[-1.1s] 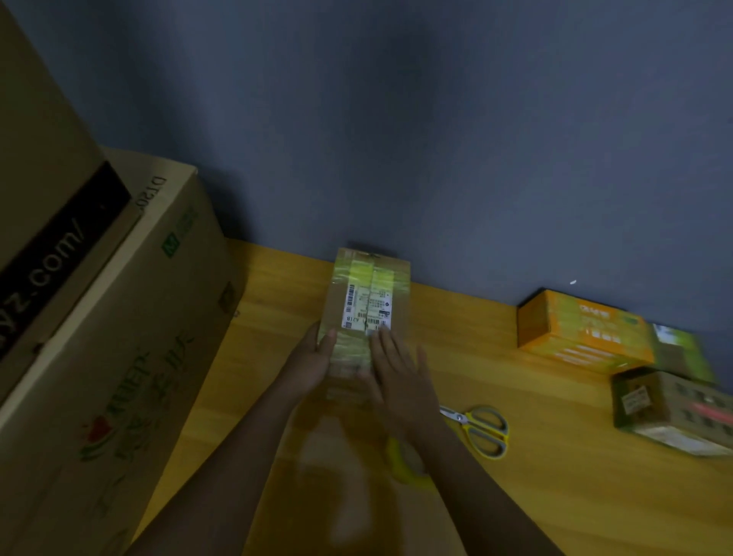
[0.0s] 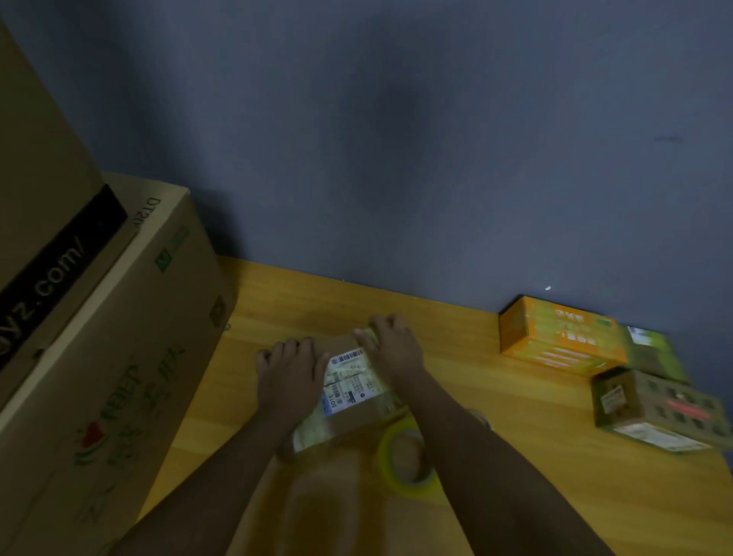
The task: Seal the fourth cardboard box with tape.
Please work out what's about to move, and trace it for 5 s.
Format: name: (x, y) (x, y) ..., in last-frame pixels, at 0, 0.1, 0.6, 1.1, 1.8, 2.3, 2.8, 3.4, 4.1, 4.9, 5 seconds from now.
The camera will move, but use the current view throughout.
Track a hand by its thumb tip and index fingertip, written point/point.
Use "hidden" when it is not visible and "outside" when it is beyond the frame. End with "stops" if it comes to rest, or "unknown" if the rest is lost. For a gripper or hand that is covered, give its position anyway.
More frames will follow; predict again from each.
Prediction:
taped brown cardboard box with white lettering: (341, 395) (341, 389) (341, 344) (340, 342) (339, 345) (351, 334) (353, 344) (351, 343) (347, 326) (346, 336) (348, 335)
left hand: (326, 353)/(308, 358) (325, 346)/(308, 347) (309, 334)/(305, 320) (313, 318)/(305, 294) (315, 269)/(303, 276) (299, 335)/(287, 320) (348, 296)/(322, 295) (335, 264)/(315, 298) (306, 343)/(296, 311) (328, 310)/(325, 287) (331, 307)/(324, 284)
right hand: (357, 332)/(369, 327) (363, 331)/(378, 326) (380, 340)/(380, 325) (350, 346)/(364, 333) (353, 342)/(362, 328) (393, 363)/(413, 334) (364, 331)/(389, 293) (385, 287)/(386, 291) (384, 360)/(390, 357) (360, 342)/(376, 324) (361, 341)/(378, 322)

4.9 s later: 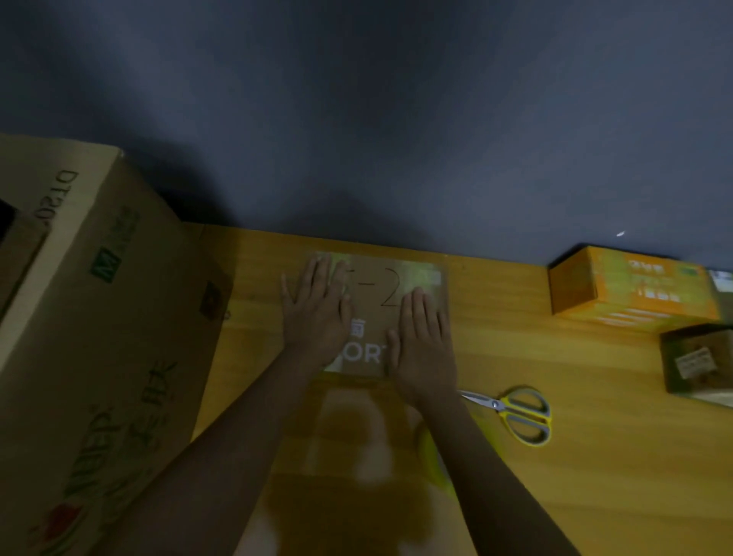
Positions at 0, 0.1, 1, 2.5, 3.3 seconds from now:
taped brown cardboard box with white lettering: (372, 318) (373, 317) (497, 291) (490, 262) (490, 262)
yellow tape roll: (449, 455) (449, 455) (449, 455) (546, 444) outside
yellow-handled scissors: (513, 412) (513, 412) (513, 412) (629, 446) outside
left hand: (347, 293)/(340, 261) (352, 288)/(338, 256) (443, 314)/(421, 289) (518, 422)/(507, 393) (714, 486)/(693, 453)
right hand: (393, 330)/(409, 302) (394, 328)/(411, 300) (540, 349)/(573, 336) (633, 467)/(634, 449) outside

